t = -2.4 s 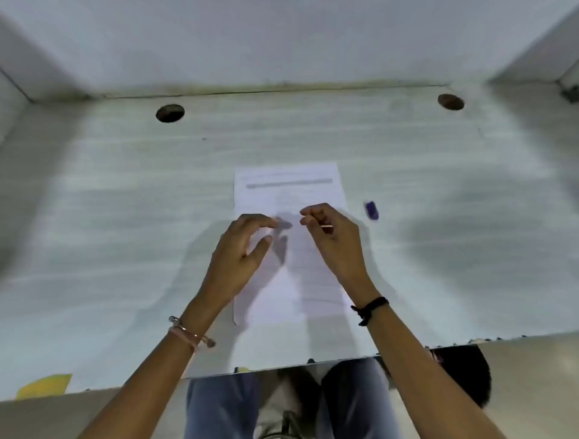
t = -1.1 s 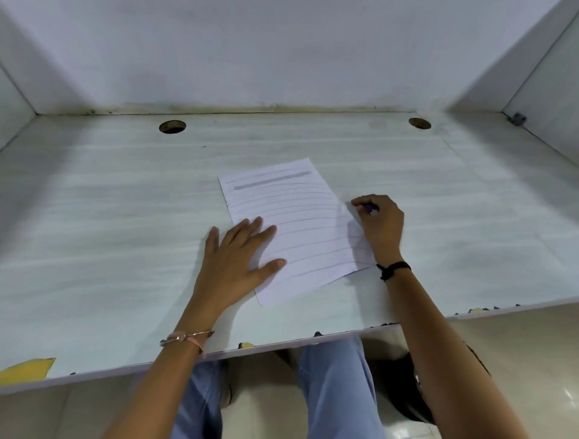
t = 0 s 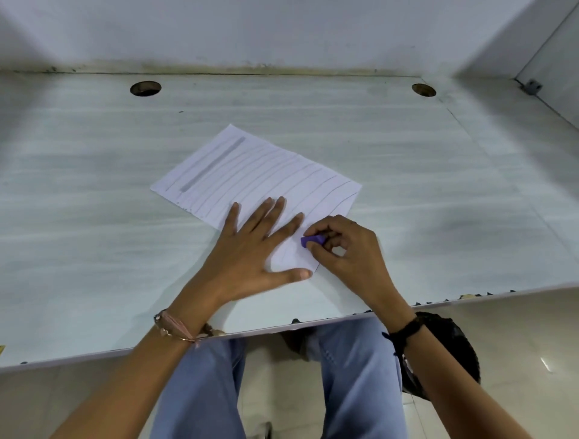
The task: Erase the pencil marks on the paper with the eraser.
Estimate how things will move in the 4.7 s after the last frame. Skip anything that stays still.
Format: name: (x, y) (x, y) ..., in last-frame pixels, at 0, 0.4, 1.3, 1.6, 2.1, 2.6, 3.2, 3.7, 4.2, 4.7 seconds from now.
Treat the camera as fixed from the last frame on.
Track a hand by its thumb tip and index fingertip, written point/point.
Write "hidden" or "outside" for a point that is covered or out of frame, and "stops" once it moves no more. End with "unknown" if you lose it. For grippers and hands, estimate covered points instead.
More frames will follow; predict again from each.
small purple eraser: (313, 241) (307, 252) (315, 242) (313, 242) (320, 235) (309, 247) (323, 229) (315, 236) (319, 234) (324, 227)
left hand: (305, 268)/(300, 209) (284, 237)/(301, 208) stops
right hand: (312, 244)/(308, 237) (307, 255)/(304, 251) (315, 246)/(310, 241) (312, 245)/(308, 241) (320, 239)/(316, 234) (311, 251)/(307, 248) (323, 234)/(320, 230) (315, 242)/(312, 237) (318, 239)/(315, 235) (323, 231)/(321, 227)

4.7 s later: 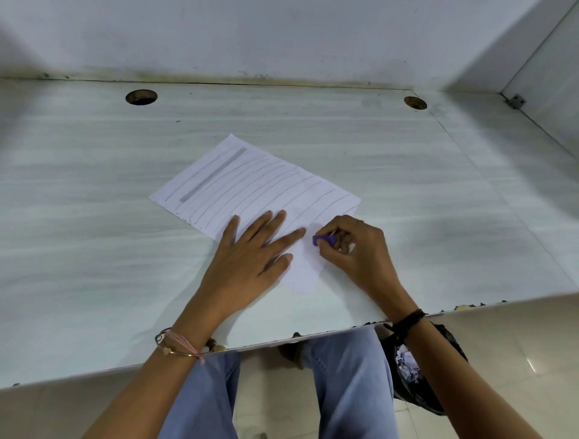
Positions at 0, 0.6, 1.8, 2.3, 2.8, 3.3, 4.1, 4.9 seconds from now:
white paper sheet with pencil lines: (258, 206) (258, 206) (245, 225) (242, 228) stops
small purple eraser: (324, 240) (325, 240) (337, 238) (328, 247) (332, 234) (337, 232) (340, 230) (333, 232)
left hand: (287, 253)/(302, 222) (286, 253)/(301, 223) (277, 268)/(288, 246) (325, 271)/(317, 213) (326, 270)/(317, 212) (321, 264)/(317, 212) (299, 243)/(316, 210) (298, 244)/(316, 211)
right hand: (323, 244)/(320, 239) (323, 245)/(320, 240) (335, 245)/(330, 238) (326, 254)/(321, 248) (330, 244)/(324, 238) (336, 238)/(330, 233) (339, 237)/(334, 232) (334, 237)/(329, 234)

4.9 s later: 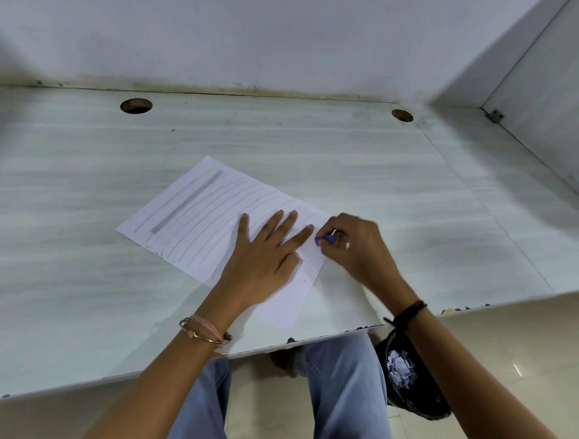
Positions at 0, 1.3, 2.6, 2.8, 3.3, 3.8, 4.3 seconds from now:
small purple eraser: (326, 239) (343, 222) (350, 224) (319, 247) (303, 247) (280, 281) (280, 286)
left hand: (292, 250)/(309, 219) (293, 250)/(310, 219) (292, 250)/(309, 219) (292, 250)/(309, 218) (274, 227)/(290, 219) (262, 263)/(270, 227) (264, 268)/(269, 226)
right hand: (327, 244)/(322, 241) (339, 227)/(336, 226) (346, 225)/(345, 225) (319, 250)/(318, 249) (302, 249)/(297, 244) (279, 285)/(275, 278) (275, 290)/(273, 284)

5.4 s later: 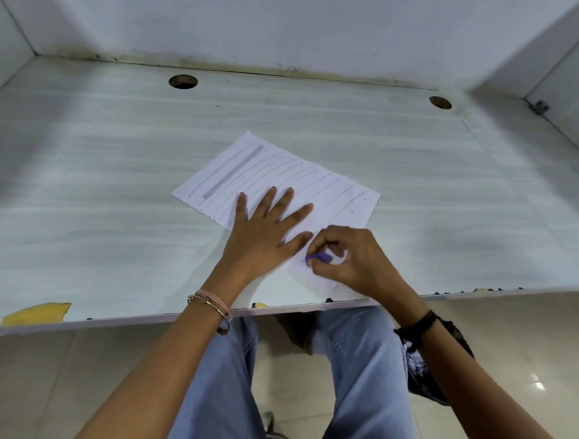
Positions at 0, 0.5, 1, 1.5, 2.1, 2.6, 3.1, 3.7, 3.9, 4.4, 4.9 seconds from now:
small purple eraser: (318, 259) (322, 246) (320, 252) (313, 268) (333, 231) (325, 245) (313, 274) (315, 269) (317, 252) (342, 230) (339, 238)
left hand: (307, 234)/(309, 197) (307, 235)/(309, 196) (309, 233)/(310, 198) (306, 232)/(309, 198) (307, 232)/(310, 198) (307, 232)/(309, 199) (307, 232)/(310, 199) (306, 232)/(309, 199) (307, 232)/(310, 199) (307, 233)/(309, 201) (329, 258)/(307, 203)
right hand: (312, 264)/(310, 258) (315, 251)/(314, 245) (316, 259)/(313, 253) (309, 274)/(305, 268) (328, 235)/(326, 232) (319, 251)/(317, 248) (307, 278)/(305, 275) (308, 274)/(307, 272) (310, 259)/(310, 257) (335, 229)/(334, 227) (336, 242)/(334, 231)

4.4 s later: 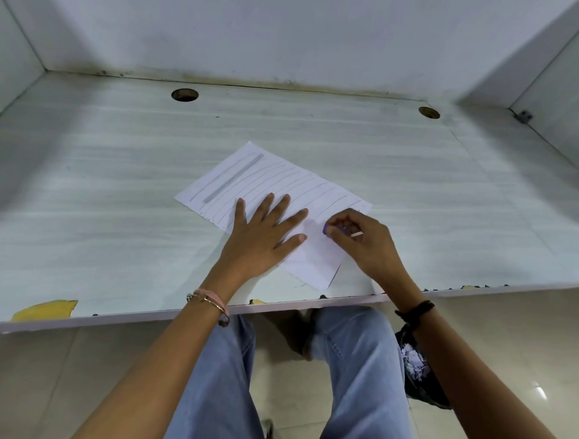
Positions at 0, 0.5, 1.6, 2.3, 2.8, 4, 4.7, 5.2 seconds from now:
small purple eraser: (335, 230) (332, 238) (318, 244) (339, 221) (318, 245) (359, 215) (362, 208) (356, 210)
left hand: (302, 234)/(304, 204) (322, 257)/(302, 205) (328, 266)/(316, 211) (327, 265)/(315, 210) (328, 264)/(315, 209) (353, 245)/(345, 197) stops
right hand: (328, 229)/(327, 227) (329, 242)/(327, 232) (319, 250)/(314, 245) (334, 223)/(333, 219) (318, 251)/(314, 247) (356, 218)/(355, 214) (356, 212)/(354, 209) (352, 214)/(354, 211)

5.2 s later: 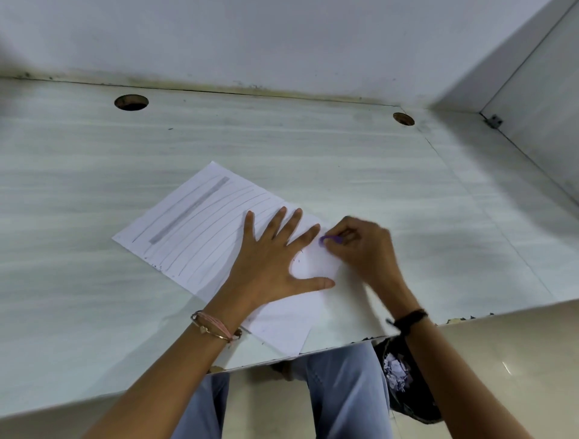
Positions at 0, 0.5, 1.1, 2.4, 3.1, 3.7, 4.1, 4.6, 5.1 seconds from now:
small purple eraser: (331, 240) (355, 228) (342, 234) (353, 228) (281, 272) (258, 296) (269, 276) (266, 288) (253, 307)
left hand: (329, 280)/(317, 219) (329, 280)/(317, 218) (329, 280)/(318, 219) (327, 274)/(302, 212) (268, 311)/(251, 245) (274, 316)/(244, 240) stops
right hand: (327, 245)/(329, 242) (349, 230)/(353, 228) (335, 237)/(339, 236) (348, 230)/(354, 232) (279, 276)/(275, 273) (258, 300)/(251, 298) (266, 282)/(260, 278) (266, 294)/(264, 290) (254, 313)/(254, 309)

